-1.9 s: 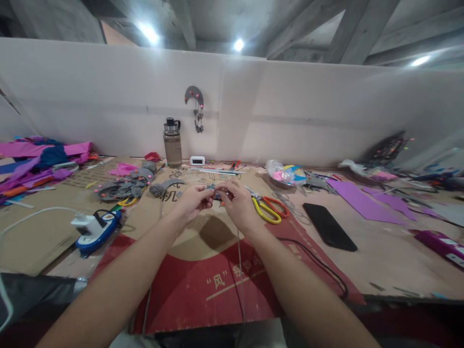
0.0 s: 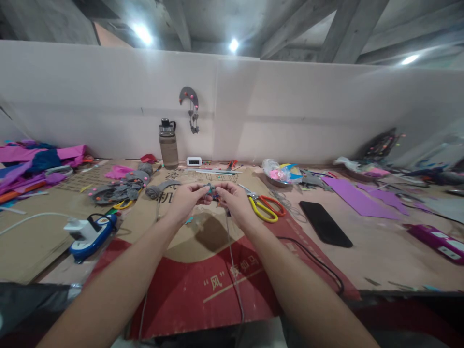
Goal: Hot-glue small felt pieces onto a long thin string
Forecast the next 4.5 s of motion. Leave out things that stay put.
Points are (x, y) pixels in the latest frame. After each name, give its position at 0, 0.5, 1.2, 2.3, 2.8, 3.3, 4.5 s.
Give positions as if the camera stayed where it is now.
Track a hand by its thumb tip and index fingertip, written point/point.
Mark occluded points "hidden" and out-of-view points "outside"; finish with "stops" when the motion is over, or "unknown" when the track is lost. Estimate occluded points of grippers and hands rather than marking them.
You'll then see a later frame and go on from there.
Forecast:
right hand: (217, 188)/(215, 189) (215, 189)/(215, 189) (216, 189)/(217, 190) (217, 189)/(217, 192) (217, 192)/(216, 189) (218, 190)/(217, 195) (218, 187)/(218, 200)

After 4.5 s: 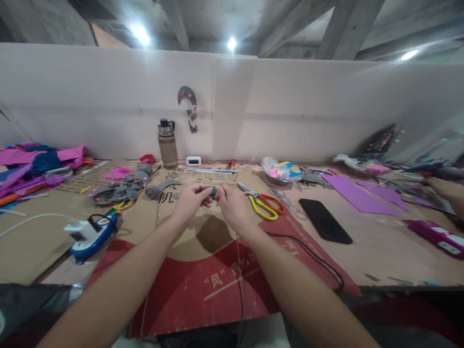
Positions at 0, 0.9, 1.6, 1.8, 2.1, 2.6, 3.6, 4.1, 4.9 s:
left hand: (216, 189)/(215, 191) (212, 188)/(210, 193) (200, 188)/(200, 188) (202, 188)/(202, 186) (201, 189)/(199, 189) (200, 188)/(198, 193) (203, 187)/(197, 184) (212, 193)/(211, 194) (195, 192)/(194, 190)
right hand: (217, 186)/(217, 199) (213, 189)/(212, 192) (219, 184)/(219, 190) (219, 184)/(219, 189) (220, 183)/(218, 188) (221, 184)/(218, 188) (221, 185)/(221, 190) (214, 190)/(215, 193) (213, 192)/(214, 195)

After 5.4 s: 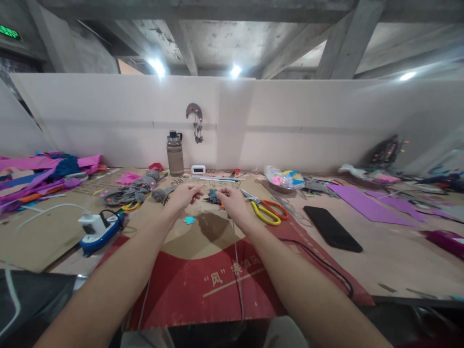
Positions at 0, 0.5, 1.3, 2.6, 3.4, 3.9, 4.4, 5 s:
long grey string with teal and grey felt piece: (213, 194) (213, 195) (201, 182) (193, 175) stops
blue hot glue gun: (218, 201) (218, 201) (219, 200) (218, 178) stops
left hand: (204, 185)/(202, 194) (208, 193)/(211, 189) (202, 181)/(200, 182) (195, 176)/(193, 177) stops
right hand: (217, 192)/(217, 196) (217, 192)/(218, 196) (223, 190)/(221, 199) (217, 192)/(216, 186) (217, 190)/(216, 183) (217, 191)/(216, 182) (217, 191)/(216, 180) (217, 190)/(217, 184)

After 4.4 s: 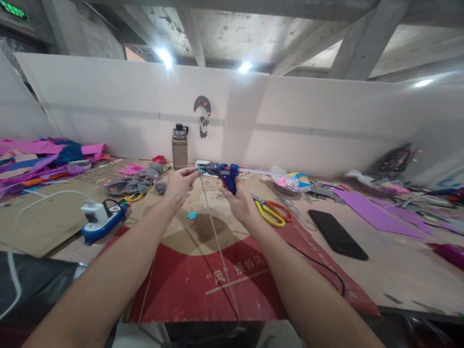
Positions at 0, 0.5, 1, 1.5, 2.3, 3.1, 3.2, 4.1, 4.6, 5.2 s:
long grey string with teal and grey felt piece: (201, 171) (199, 170) (199, 170) (195, 168) (215, 178) (222, 182) (222, 182) (222, 186) stops
blue hot glue gun: (226, 174) (227, 173) (227, 174) (232, 172) (224, 196) stops
left hand: (204, 172)/(200, 171) (202, 172)/(198, 172) (202, 172)/(199, 172) (199, 169)/(194, 169) (215, 181)/(212, 179) (222, 182)/(220, 182) (222, 182)/(220, 182) (222, 186)/(222, 186) (220, 185)/(220, 181) (203, 179)/(190, 181)
right hand: (223, 188)/(223, 176) (223, 186)/(223, 181) (223, 187)/(224, 181) (229, 185)/(230, 178) (217, 185)/(220, 183) (230, 179)/(228, 186) (229, 179)/(227, 186) (227, 181)/(224, 183) (226, 184)/(226, 188) (228, 181)/(233, 190)

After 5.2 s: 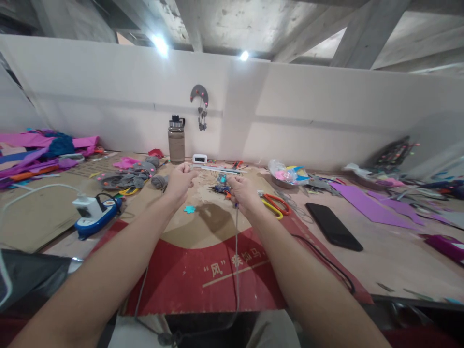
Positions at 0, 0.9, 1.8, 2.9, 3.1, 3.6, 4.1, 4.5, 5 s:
long grey string with teal and grey felt piece: (223, 179) (218, 184) (216, 185) (215, 185) (216, 185) (216, 185) (215, 183) (218, 185) (215, 189)
left hand: (200, 172)/(187, 174) (206, 172)/(207, 175) (214, 182)/(213, 180) (216, 181)/(215, 177) (213, 171)/(216, 178) (216, 179)/(214, 184) (214, 178)/(212, 182) (217, 180)/(214, 184) (217, 184)/(214, 187)
right hand: (225, 174)/(230, 183) (219, 178)/(222, 186) (219, 181)/(221, 188) (218, 181)/(218, 187) (219, 180)/(220, 186) (218, 181)/(219, 187) (222, 176)/(219, 181) (222, 179)/(222, 184) (218, 183)/(218, 188)

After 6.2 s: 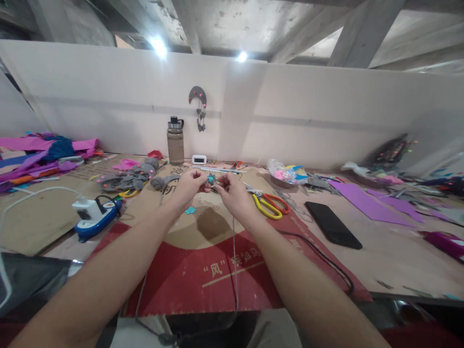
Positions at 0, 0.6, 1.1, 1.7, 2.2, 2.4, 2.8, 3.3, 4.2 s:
long grey string with teal and grey felt piece: (211, 180) (214, 179) (217, 178) (205, 184) (204, 181) (199, 176) (189, 169) stops
blue hot glue gun: (218, 189) (218, 189) (218, 189) (218, 189) (228, 189) (236, 164) (220, 166) stops
left hand: (211, 177)/(205, 179) (213, 177)/(207, 179) (215, 178)/(211, 179) (208, 177)/(206, 181) (207, 174)/(204, 178) (202, 170)/(198, 175) (190, 163)/(188, 167) stops
right hand: (216, 185)/(217, 183) (220, 181)/(218, 188) (222, 179)/(222, 185) (229, 181)/(231, 188) (230, 194)/(233, 196) (234, 182)/(235, 178) (224, 180)/(226, 169) (222, 182)/(227, 163) (223, 182)/(225, 165)

